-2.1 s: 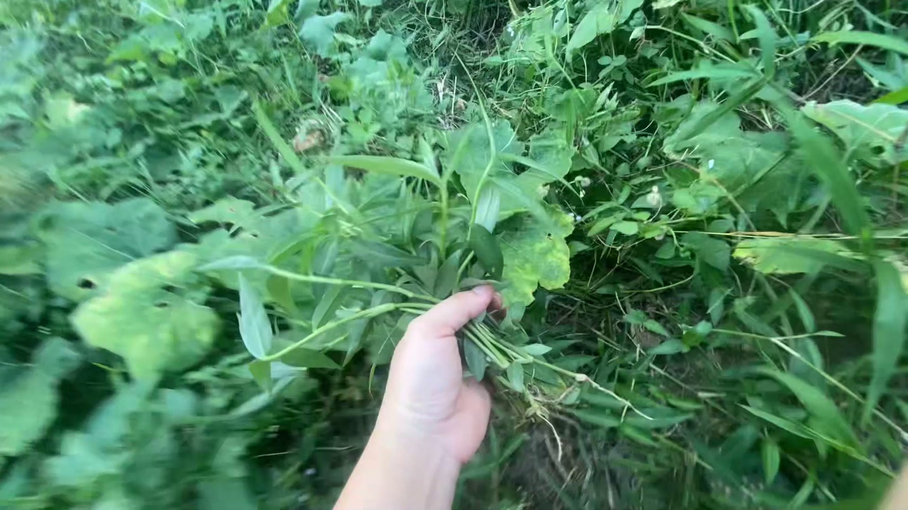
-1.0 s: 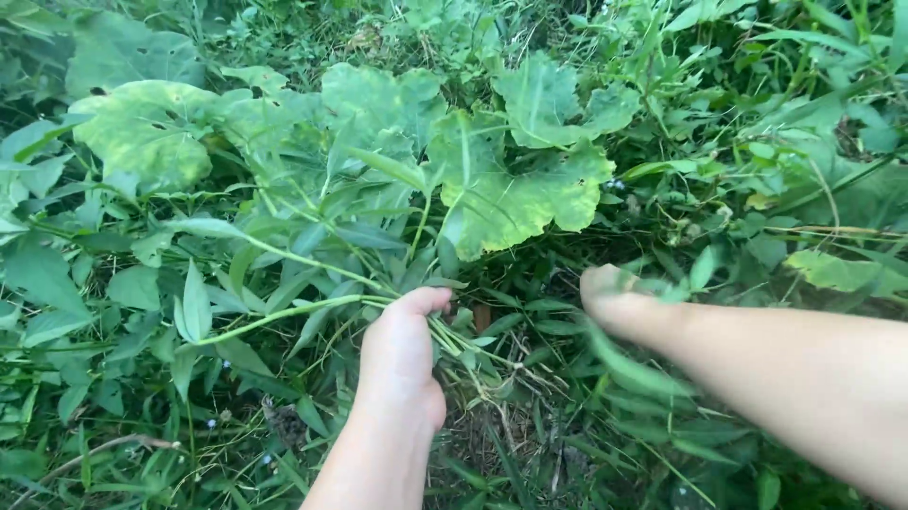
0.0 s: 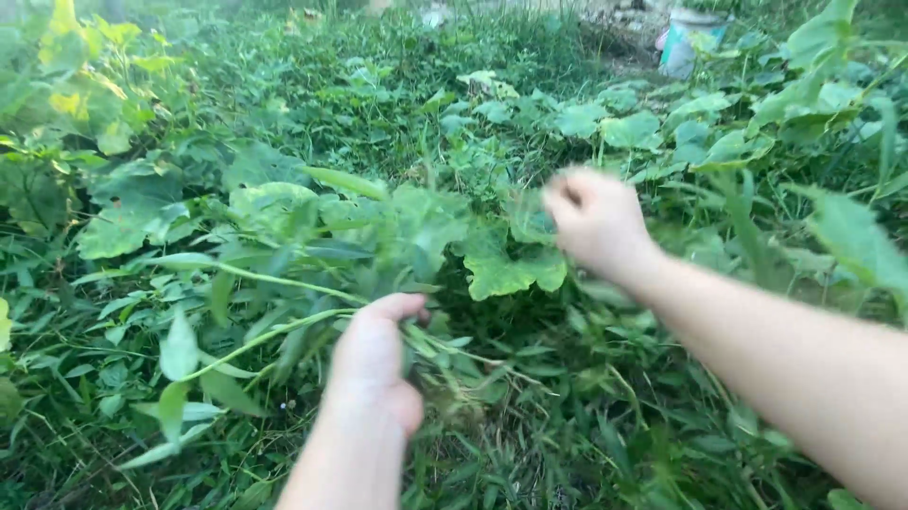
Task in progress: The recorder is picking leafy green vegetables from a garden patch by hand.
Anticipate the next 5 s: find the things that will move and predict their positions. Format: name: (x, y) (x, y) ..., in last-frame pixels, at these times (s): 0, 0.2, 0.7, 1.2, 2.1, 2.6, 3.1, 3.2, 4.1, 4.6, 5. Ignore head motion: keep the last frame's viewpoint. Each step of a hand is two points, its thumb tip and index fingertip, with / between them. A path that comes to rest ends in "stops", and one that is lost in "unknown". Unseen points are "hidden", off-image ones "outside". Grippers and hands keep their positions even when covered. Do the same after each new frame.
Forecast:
bunch of leafy green stems: (333, 283) (157, 259) outside outside (32, 270) (52, 267) (17, 297) (4, 292) (22, 255) (40, 272) outside
left hand: (410, 295)/(411, 308) (254, 253)/(259, 259) (47, 267)/(77, 262) (51, 222)/(97, 210) (192, 255)/(203, 248) (197, 244)/(214, 235) (114, 259)/(127, 257) (108, 257)/(122, 257) (115, 216)/(116, 244) (140, 226)/(148, 242) (97, 200)/(128, 198)
right hand: (547, 190)/(552, 204) outside outside (223, 147)/(211, 159) (302, 270)/(310, 272) (276, 270)/(299, 263) (259, 308)/(260, 304) (249, 304)/(258, 301) (180, 313)/(186, 325) (194, 285)/(222, 291) (192, 193)/(197, 224)

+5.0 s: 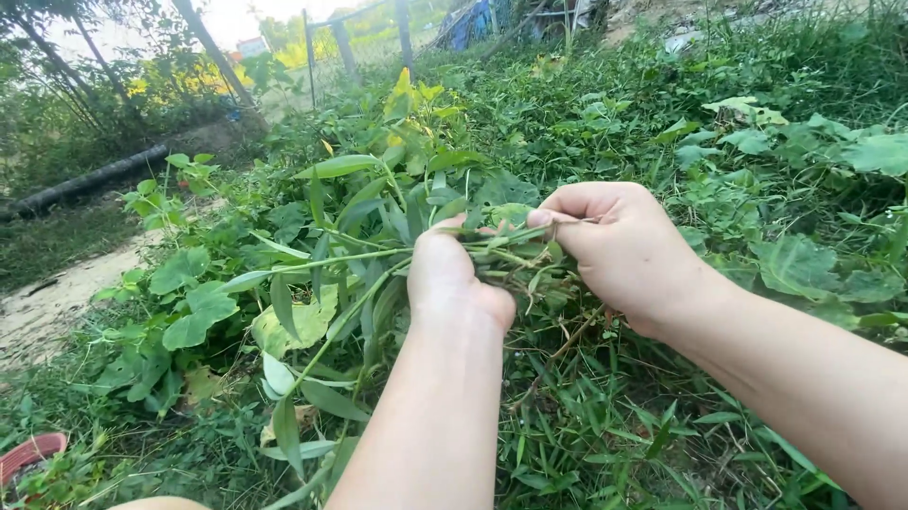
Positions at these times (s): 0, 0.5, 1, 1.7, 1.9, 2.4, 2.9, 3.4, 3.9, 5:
bunch of leafy green stems: (404, 248) (430, 324) (452, 311) (586, 292) (642, 284) (729, 348) (704, 362) (699, 362) (706, 358) (706, 372)
left hand: (458, 216)/(472, 217) (481, 309)/(492, 322) (510, 309)/(517, 315) (604, 380)/(568, 338) (650, 389)/(607, 328) (513, 411)/(520, 407) (482, 443)/(481, 440) (487, 392)/(482, 395) (493, 415)/(494, 419) (487, 443)/(485, 439)
right hand: (530, 220)/(525, 241) (594, 203)/(592, 222) (779, 108)/(759, 125) (587, 324)/(548, 356) (613, 310)/(584, 331) (705, 351)/(718, 366) (677, 374)/(691, 388) (671, 369)/(683, 385) (676, 372)/(686, 387) (676, 396)/(685, 413)

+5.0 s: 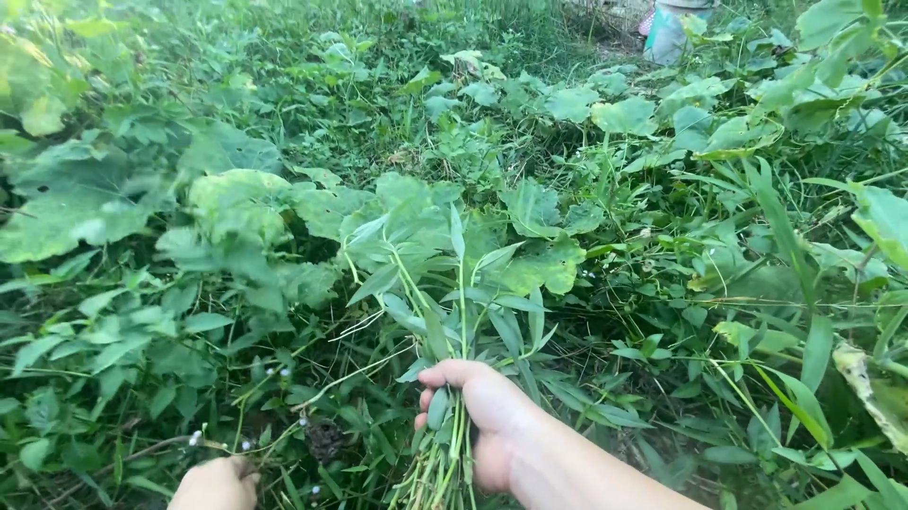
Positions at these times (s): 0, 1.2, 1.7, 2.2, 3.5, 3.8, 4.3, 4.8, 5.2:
bunch of leafy green stems: (447, 340) (461, 335) (401, 319) (331, 322) (456, 281) (412, 280) (397, 294) (497, 255) (491, 249)
left hand: (250, 480)/(248, 474) (202, 405)/(198, 405) outside (283, 453)/(303, 411) (267, 476)/(253, 457) outside/(201, 497) outside/(36, 489) outside (187, 401)/(189, 387)
right hand: (424, 375)/(433, 392) (423, 360)/(434, 378) (372, 341)/(379, 354) (319, 365)/(290, 381) (432, 291)/(421, 308) (392, 300)/(382, 321) (367, 304)/(361, 326) (470, 257)/(466, 266) (464, 249)/(459, 261)

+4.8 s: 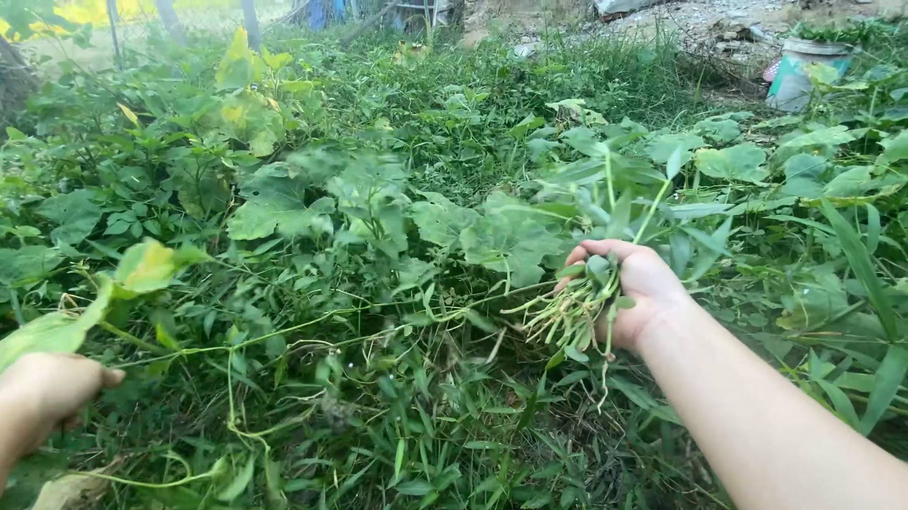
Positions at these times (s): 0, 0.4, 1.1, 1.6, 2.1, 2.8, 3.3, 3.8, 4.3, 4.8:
bunch of leafy green stems: (607, 244) (605, 234) (544, 236) (501, 264) (580, 218) (513, 254) (544, 246) (629, 218) (535, 233) (492, 293)
left hand: (127, 379)/(110, 389) (353, 327)/(352, 320) (364, 345)/(363, 350) (290, 405)/(305, 412) (323, 268)/(333, 288) (459, 313)/(450, 302) (510, 350)/(521, 361) (453, 352)/(469, 358) (414, 261)/(452, 296) (423, 318)/(410, 347)
right hand: (582, 244)/(579, 250) (580, 233)/(576, 241) (518, 242)/(517, 251) (475, 274)/(476, 284) (554, 224)/(536, 233) (490, 264)/(466, 279) (536, 252)/(555, 278) (601, 214)/(626, 235) (526, 229)/(543, 256) (472, 306)/(469, 327)

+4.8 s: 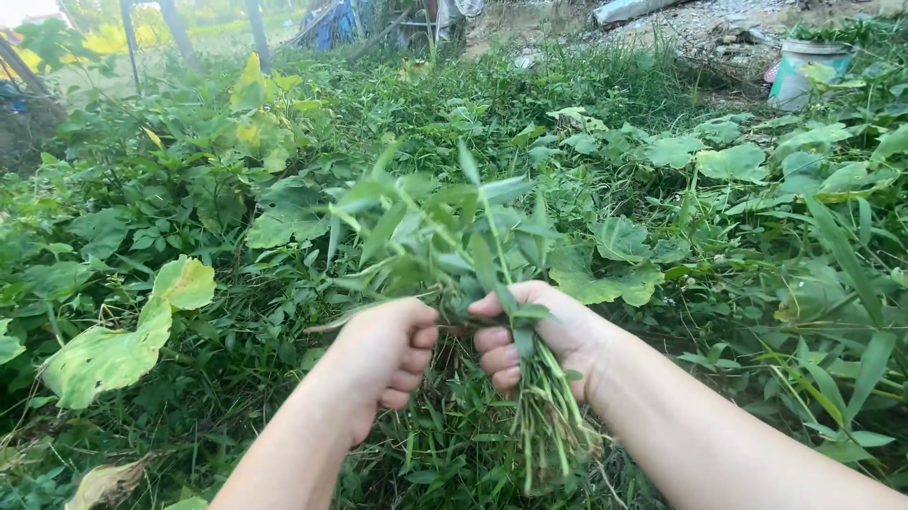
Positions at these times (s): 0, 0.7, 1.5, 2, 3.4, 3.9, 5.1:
bunch of leafy green stems: (497, 290) (552, 256) (491, 290) (491, 314) (488, 250) (481, 235) (547, 243)
left hand: (433, 316)/(422, 343) (182, 306)/(162, 325) (464, 355)/(487, 371) (383, 429)/(382, 418) (400, 248)/(404, 254) (450, 237)/(453, 233) (133, 389)/(131, 391)
right hand: (478, 304)/(476, 323) (527, 263)/(529, 276) (485, 316)/(480, 324) (488, 332)/(480, 343) (481, 264)/(468, 276) (455, 274)/(432, 279) (525, 258)/(506, 258)

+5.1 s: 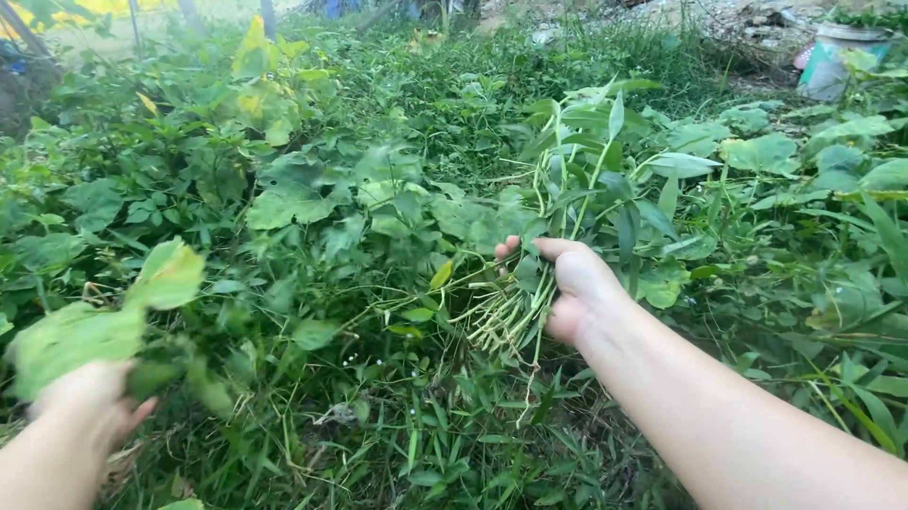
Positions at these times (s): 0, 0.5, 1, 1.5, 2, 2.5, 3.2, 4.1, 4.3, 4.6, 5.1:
bunch of leafy green stems: (556, 227) (537, 229) (527, 235) (600, 210) (530, 290) (577, 225) (532, 288) (503, 269) (498, 267) (528, 263) (543, 190)
left hand: (123, 361)/(121, 363) (348, 321)/(342, 314) (388, 321)/(384, 328) (371, 328)/(379, 333) (497, 360)/(504, 359) (408, 412)/(419, 412) (442, 442)/(441, 449) (443, 295)/(442, 305) (445, 293)/(446, 307) (441, 284)/(444, 290) (389, 209)/(394, 249)
right hand: (531, 242)/(511, 241) (516, 243)/(496, 245) (505, 245)/(486, 249) (573, 227)/(557, 231) (511, 299)/(499, 310) (560, 228)/(553, 234) (520, 296)/(514, 300) (510, 323)/(516, 293) (513, 318)/(512, 297) (539, 323)/(544, 306) (553, 253)/(561, 251)

